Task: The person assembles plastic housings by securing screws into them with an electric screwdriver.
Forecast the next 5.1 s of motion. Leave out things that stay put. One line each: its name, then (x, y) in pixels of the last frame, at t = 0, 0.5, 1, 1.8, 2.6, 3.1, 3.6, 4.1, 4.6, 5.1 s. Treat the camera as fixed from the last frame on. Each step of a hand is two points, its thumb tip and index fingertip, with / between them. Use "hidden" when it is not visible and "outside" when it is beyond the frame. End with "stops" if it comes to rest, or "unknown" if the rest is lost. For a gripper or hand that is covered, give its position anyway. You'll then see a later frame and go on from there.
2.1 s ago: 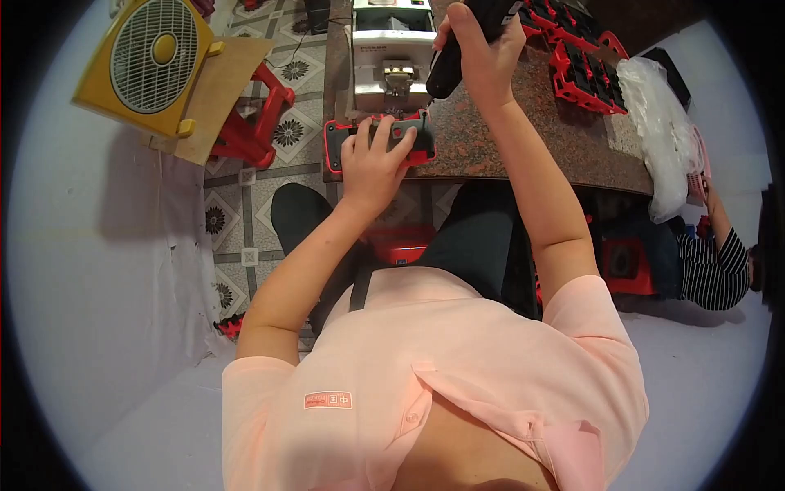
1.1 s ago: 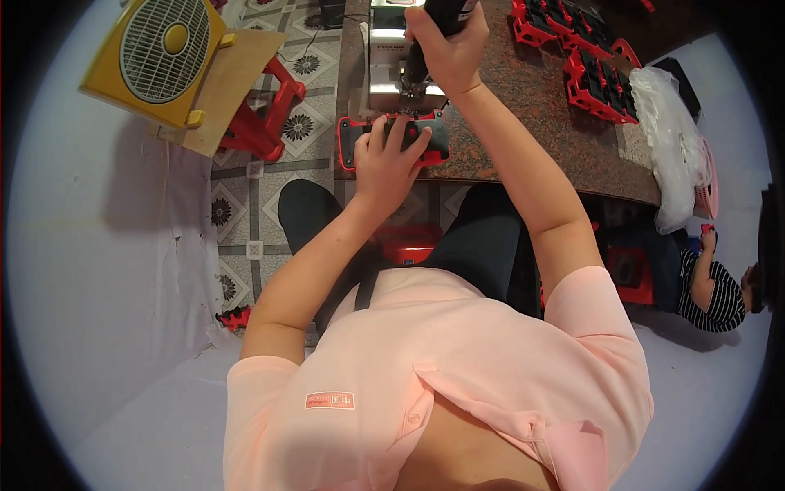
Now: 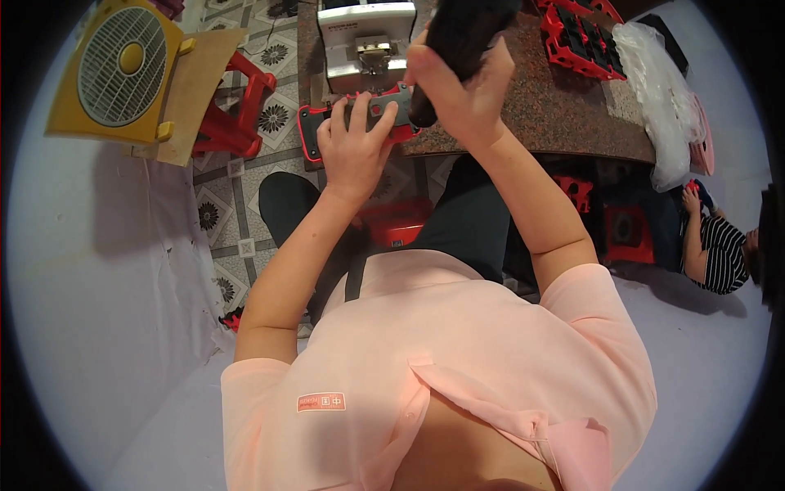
black electric screwdriver: (456, 49) (606, 129) (660, 273) (648, 188) outside outside (374, 2) (344, 5) outside (388, 7)
red and black plastic housing: (358, 125) (572, 190) (647, 231) hidden hidden hidden hidden hidden hidden hidden
red and black plastic housing: (562, 37) (562, 37) (562, 37) (482, 121) (390, 117) (387, 98) (400, 117) stops
left hand: (383, 141)/(394, 105) (413, 147)/(429, 117) (591, 176)/(623, 175) (433, 126)/(474, 110) (394, 135)/(411, 96) (397, 112)/(406, 77) (420, 137)/(422, 95) (423, 139)/(423, 104) (420, 135)/(423, 96) (419, 139)/(423, 96)
right hand: (402, 48)/(421, 35) (592, 165)/(593, 119) (653, 257)/(660, 255) (634, 179)/(642, 169) outside outside outside (291, 21)/outside outside outside

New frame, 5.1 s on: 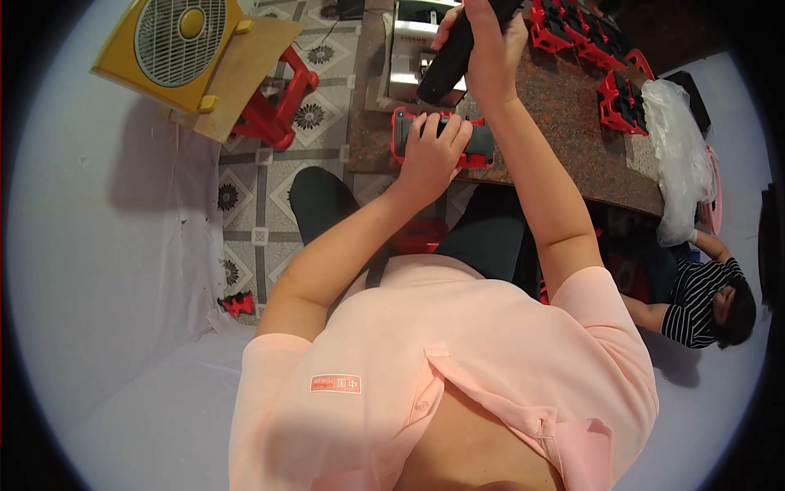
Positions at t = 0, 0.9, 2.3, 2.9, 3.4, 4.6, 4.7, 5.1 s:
black electric screwdriver: (464, 47) (414, 67) (501, 53) (457, 26) (533, 94) (615, 177) (638, 222) (661, 301)
red and black plastic housing: (444, 140) (444, 144) (411, 139) (414, 137) (410, 137) (445, 158) (504, 209) (618, 260)
left hand: (455, 162)/(466, 125) (464, 149)/(463, 128) (425, 158)/(433, 117) (431, 157)/(433, 116) (426, 156)/(431, 116) (425, 157)/(446, 112) (479, 212)/(506, 172) (589, 254)/(620, 241)
right hand: outside/(467, 4) (364, 106)/(377, 59) (478, 25)/(494, 24) (427, 5)/(444, 2) (507, 72)/(522, 68) (600, 201)/(606, 171) (627, 234)/(633, 213) (660, 286)/(661, 289)

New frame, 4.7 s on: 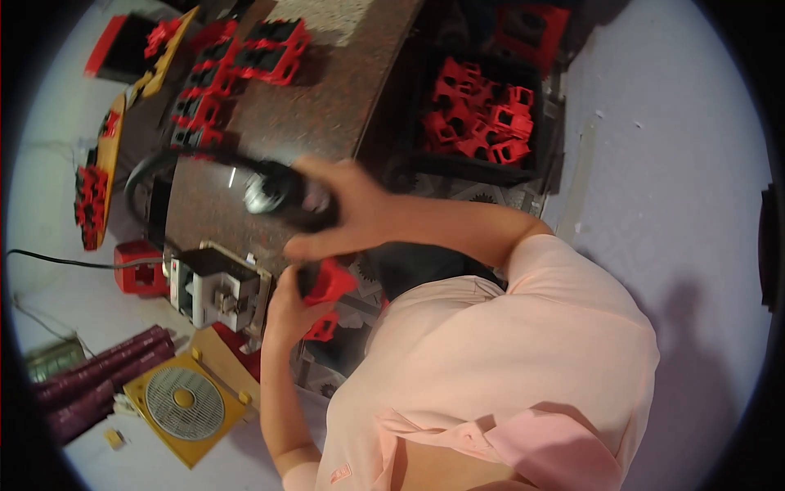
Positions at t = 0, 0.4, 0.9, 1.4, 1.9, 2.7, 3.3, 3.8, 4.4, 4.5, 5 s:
black electric screwdriver: (294, 199) (500, 51) (291, 23) (285, 76) (287, 176) (249, 82) (254, 18) (271, 26) (378, 12) (352, 25) (308, 44)
red and black plastic housing: (321, 292) (443, 95) hidden hidden hidden hidden hidden hidden hidden hidden hidden
red and black plastic housing: (265, 63) (265, 63) (261, 65) (244, 119) (262, 235) (249, 245) (249, 245) (249, 245) (249, 245) (249, 245) (253, 257)
red and black plastic housing: (277, 34) (277, 34) (273, 36) (257, 81) (268, 193) (260, 202) stops
red and black plastic housing: (196, 139) (196, 139) (196, 139) (196, 139) (196, 139) (196, 139) (176, 152) (198, 137) (282, 139) (267, 160) (258, 171)
red and black plastic housing: (195, 109) (195, 109) (195, 109) (195, 109) (195, 109) (195, 109) (195, 109) (214, 106) (311, 98) (288, 118) (269, 131)
red and black plastic housing: (205, 79) (205, 79) (205, 79) (205, 79) (205, 79) (205, 79) (205, 79) (231, 78) (332, 65) (307, 80) (284, 95)
red and black plastic housing: (217, 54) (217, 54) (217, 54) (217, 54) (217, 54) (217, 54) (217, 54) (249, 48) (356, 32) (329, 44) (295, 64)
left hand: (328, 304)/(300, 262) (426, 140)/(414, 92) (289, 90)/(254, 77) (296, 131)/(252, 124) (293, 257)/(271, 247) (224, 141)/(202, 139) (197, 159)/(188, 143) (226, 142)/(218, 128) (326, 148)/(310, 133) (313, 161)/(295, 151) (299, 268)/(278, 255)
right hand: (290, 257)/(287, 201) (470, 54)/(480, 46) (271, 41)/(279, 26) (271, 97)/(274, 81) (290, 197)/(279, 167) (214, 102)/(233, 85) (224, 32)/(240, 23) (254, 41)/(259, 35) (349, 28)/(350, 22) (324, 41)/(328, 34) (266, 40)/(285, 42)

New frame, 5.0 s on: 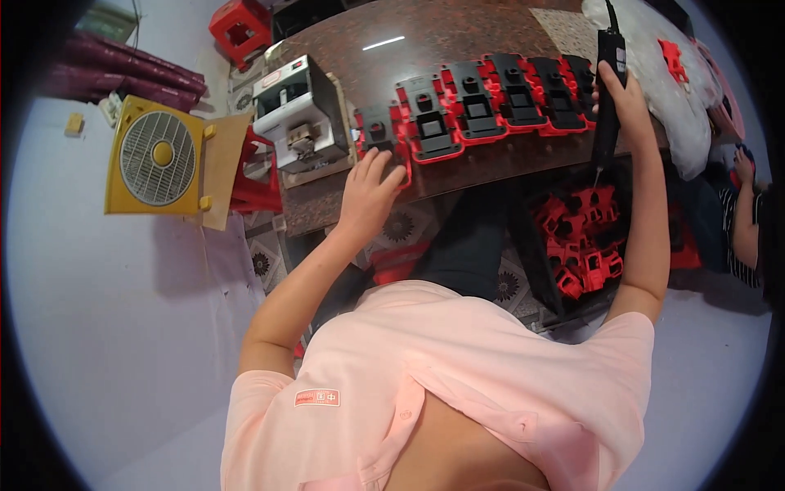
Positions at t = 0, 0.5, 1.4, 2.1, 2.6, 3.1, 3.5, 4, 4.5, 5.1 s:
black electric screwdriver: (608, 98) (307, 89) (270, 99) (241, 135) (236, 136) (232, 144) (248, 107) (244, 133) (232, 175) (249, 117)
red and black plastic housing: (381, 141) (335, 186) (341, 164) (335, 186) (334, 185) (341, 185) (334, 183) (338, 182) (322, 192) (326, 191)
left hand: (396, 190)/(399, 164) (312, 222)/(325, 210) (360, 171)/(365, 156) (373, 188)/(363, 168) (368, 187)/(361, 165) (371, 182)/(365, 163) (363, 191)/(360, 164) (364, 189)/(364, 164) (351, 182)/(333, 149) (357, 199)/(352, 170)
right hand: (598, 58)/(598, 71) (267, 91)/(292, 67) (242, 118)/(261, 92) (222, 147)/(230, 120) (219, 150)/(225, 125) (218, 179)/(221, 143) (230, 108)/(246, 97) (220, 110)/(239, 109) (221, 214)/(218, 171) (226, 109)/(240, 103)

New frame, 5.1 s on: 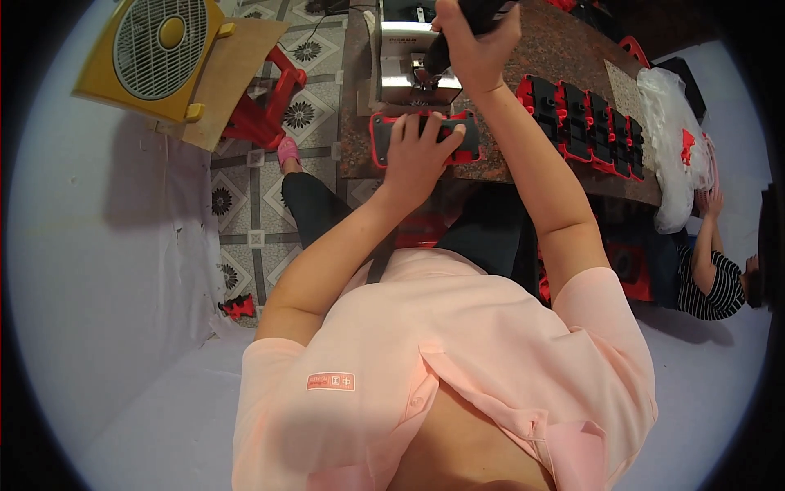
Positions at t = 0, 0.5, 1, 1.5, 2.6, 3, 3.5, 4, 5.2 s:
black electric screwdriver: (466, 25) (497, 44) (510, 1) (494, 14) (514, 43) (497, 40) (486, 39) (487, 43) (538, 88)
red and black plastic housing: (424, 139) (396, 143) (396, 142) (394, 141) (396, 141) (397, 141) (397, 142) (398, 142) (392, 140)
left hand: (439, 158)/(461, 128) (413, 161)/(432, 124) (412, 160)/(430, 123) stops
right hand: outside/(461, 1) outside/(483, 8) outside (433, 21)/outside (465, 34)/(497, 15) (459, 23)/(482, 17) (433, 41)/(466, 11) (436, 44)/(468, 19) (497, 82)/(510, 61)

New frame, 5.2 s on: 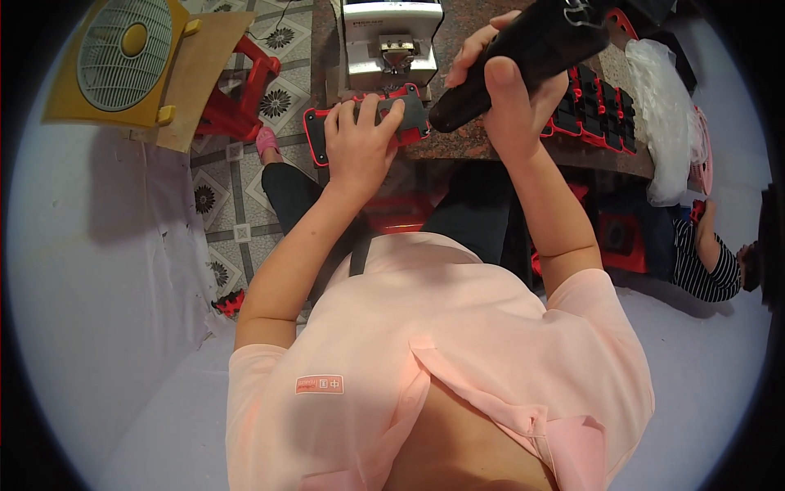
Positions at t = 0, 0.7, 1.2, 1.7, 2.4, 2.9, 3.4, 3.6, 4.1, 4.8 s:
black electric screwdriver: (521, 61) (405, 49) (681, 270) (661, 196) (453, 3) outside (393, 10) (366, 13) outside outside
red and black plastic housing: (365, 125) (480, 167) (543, 198) hidden hidden hidden hidden hidden hidden hidden
red and black plastic housing: (529, 91) (529, 91) (529, 91) (499, 107) (407, 107) (412, 119) stops
left hand: (387, 141)/(401, 101) (381, 144)/(370, 116) (529, 221)/(571, 206) (455, 135)/(490, 125) (421, 126)/(441, 110) (421, 131)/(444, 114) (431, 130)/(443, 116) (430, 130)/(432, 117) (429, 128)/(450, 111) (427, 130)/(449, 111)
right hand: (471, 57)/(486, 33) (364, 95)/(420, 23) (687, 274)/(687, 254) (673, 193)/(669, 164) (394, 6)/outside outside outside (301, 37)/outside outside outside

